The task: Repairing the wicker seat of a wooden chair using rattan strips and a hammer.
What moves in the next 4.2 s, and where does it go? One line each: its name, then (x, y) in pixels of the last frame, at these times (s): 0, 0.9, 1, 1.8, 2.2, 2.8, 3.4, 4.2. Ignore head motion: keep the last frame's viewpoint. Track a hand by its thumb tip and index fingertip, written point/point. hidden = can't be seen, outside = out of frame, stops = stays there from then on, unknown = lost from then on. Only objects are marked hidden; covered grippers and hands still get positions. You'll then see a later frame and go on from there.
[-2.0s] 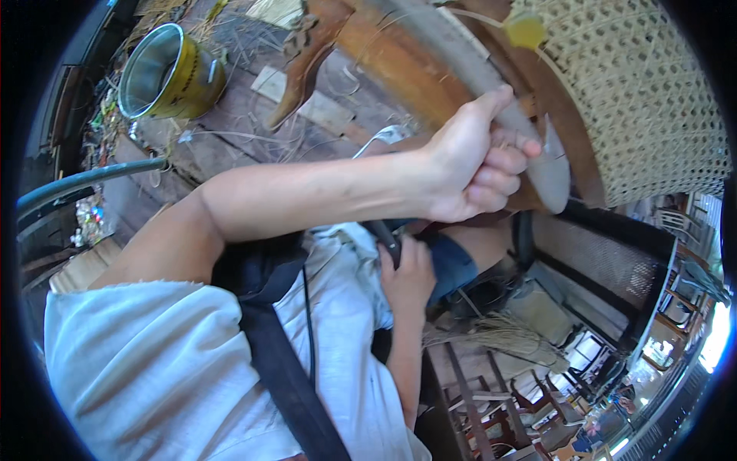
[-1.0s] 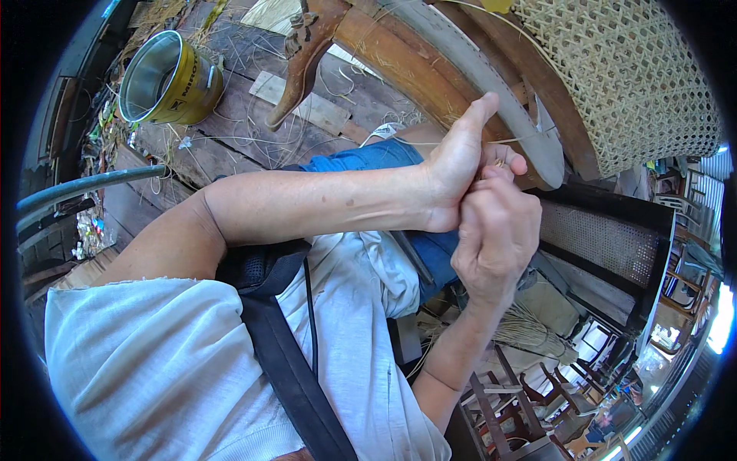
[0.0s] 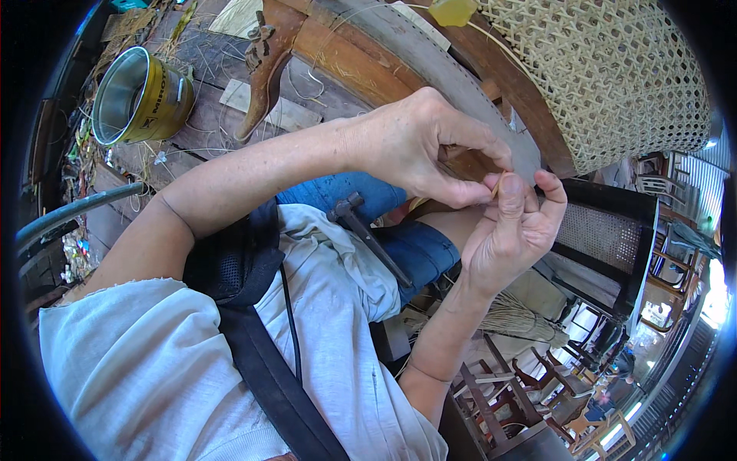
black hammer: (368, 239) (368, 239) (368, 239) (368, 239) (368, 239) (368, 239) (365, 233) (579, 192)
small wooden peg: (497, 184) (505, 170) (513, 171) (501, 142) (545, 91) (542, 83) hidden hidden
left hand: (478, 193)/(506, 173) (483, 184)/(501, 169) (491, 186)/(506, 168) (487, 152)/(487, 142) (528, 94)/(542, 70) (531, 79)/(527, 65) (527, 69)/(515, 58) (533, 66)/(519, 61)
right hand: (512, 177)/(539, 168) (507, 183)/(528, 164) (512, 184)/(528, 167) (508, 150)/(505, 148) (556, 104)/(555, 104) (546, 92)/(551, 91) (372, 245)/(387, 230) (534, 207)/(540, 194)

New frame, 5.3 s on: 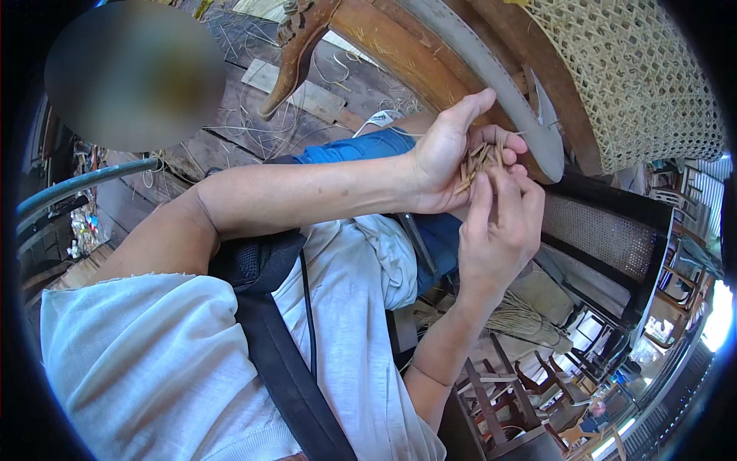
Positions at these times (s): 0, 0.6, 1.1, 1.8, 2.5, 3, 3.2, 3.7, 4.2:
small wooden peg: hidden hidden hidden (531, 164) (543, 164) (539, 154) (540, 149) (540, 137) (548, 116)
left hand: (481, 92)/(518, 146) (486, 98)/(532, 152) (493, 104)/(533, 150) (498, 114)/(517, 133) (523, 174)/(553, 152) (518, 163)/(551, 143) (518, 154)/(550, 136) (521, 144)/(541, 126) (525, 129)/(540, 113)
right hand: (492, 180)/(497, 170) (500, 170)/(508, 162) (510, 159)/(513, 162) (545, 167)/(541, 151) (557, 167)/(570, 140) (553, 159)/(561, 126) (555, 159)/(564, 125) (545, 148)/(549, 136) (548, 124)/(548, 121)

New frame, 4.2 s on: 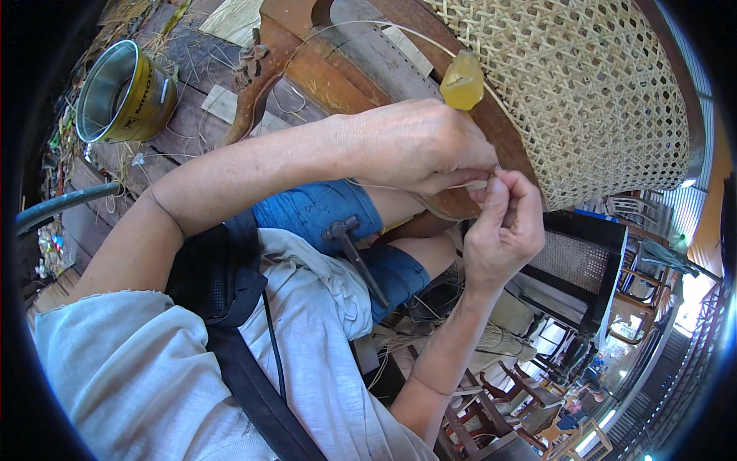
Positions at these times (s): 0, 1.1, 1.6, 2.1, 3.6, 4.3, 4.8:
black hammer: (357, 259) (357, 259) (357, 259) (507, 201) (473, 229) (452, 225) (462, 212)
wooden chair with woven cane back: (486, 98) (486, 98) (486, 98) (486, 98) (466, 81) (492, 74) (509, 109)
small wooden peg: (493, 172) (523, 119) hidden hidden hidden hidden hidden
left hand: (469, 187)/(485, 171) (511, 115)/(509, 101) stops
right hand: (492, 178)/(493, 175) (524, 125)/(528, 126) (402, 234)/(420, 217) (484, 217)/(526, 202) (472, 218)/(460, 217) (478, 194)/(474, 202) (484, 192)/(473, 190)

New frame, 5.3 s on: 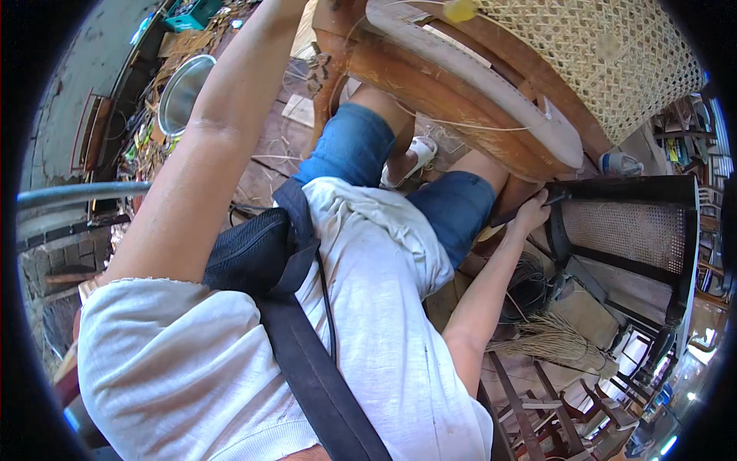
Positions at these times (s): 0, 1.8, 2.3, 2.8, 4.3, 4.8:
black hammer: (532, 207) (539, 228) (534, 252) (362, 193) (395, 204) (395, 204)
wooden chair with woven cane back: (518, 63) (545, 65) (486, 73) (478, 64) stops
right hand: (545, 190)/(536, 190) (537, 212)/(534, 221) (538, 252)/(541, 243) (369, 193)/(372, 177) (453, 160)/(454, 146) (471, 157)/(474, 149)

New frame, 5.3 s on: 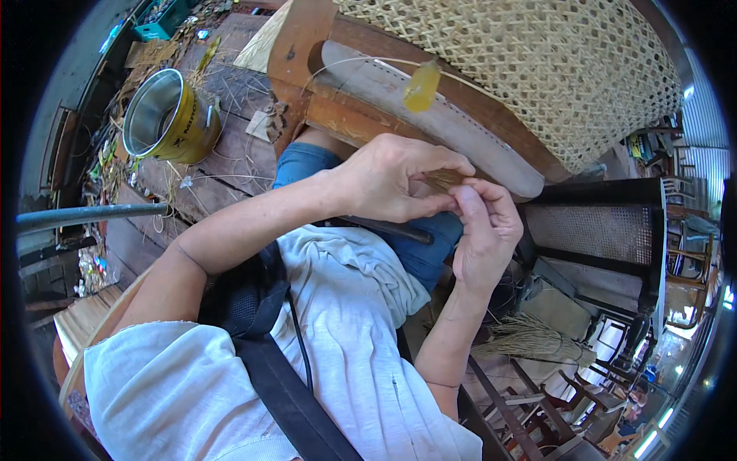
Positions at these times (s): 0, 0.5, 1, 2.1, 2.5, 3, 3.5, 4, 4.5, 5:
black hammer: (380, 226) (380, 226) (380, 226) (380, 226) (380, 226) (380, 226) (380, 226) (359, 221) (519, 163) (515, 175)
small wooden peg: (461, 184) (458, 196) (483, 169) (488, 147) (508, 100) (505, 92) (503, 92) hidden hidden hidden
left hand: (450, 203)/(466, 169) (444, 212)/(469, 192) (468, 180)/(475, 164) (477, 155)/(478, 151) (489, 128)/(500, 93) (489, 103)/(488, 80) (491, 94)/(483, 80) stops
right hand: (467, 188)/(469, 181) (461, 195)/(479, 171) (487, 178)/(488, 163) (493, 151)/(488, 147) (518, 106)/(517, 99) (510, 102)/(513, 97) (509, 98)/(507, 90) (358, 231)/(367, 206) (511, 183)/(511, 181) (507, 183)/(518, 161)

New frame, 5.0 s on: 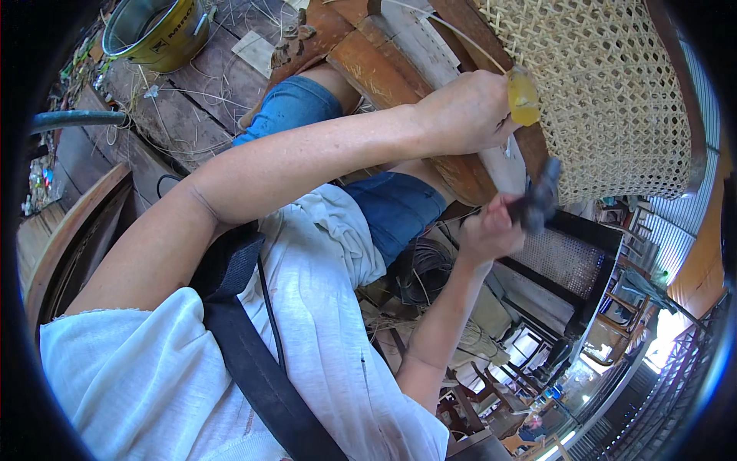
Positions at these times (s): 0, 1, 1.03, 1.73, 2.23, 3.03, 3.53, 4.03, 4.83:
black hammer: (532, 204) (356, 208) (356, 208) (356, 208) (356, 208) (356, 208) (356, 208) (356, 208) (361, 195)
small wooden peg: hidden hidden hidden (473, 203) (482, 200) (490, 164) (535, 113) (542, 109) hidden
left hand: (524, 114)/(523, 98) (441, 136)/(472, 176) (441, 134)/(472, 175) (474, 164)/(471, 172) (454, 209)/(487, 191) (479, 167)/(484, 155) (510, 115)/(519, 95) (531, 110)/(532, 95) (526, 105)/(528, 90)
right hand: (508, 199)/(520, 181) (438, 234)/(441, 230) (445, 229)/(448, 226) (485, 205)/(494, 191) (497, 208)/(507, 181) (496, 166)/(498, 164) (541, 118)/(544, 117) (541, 109)/(546, 110) (362, 206)/(374, 194)

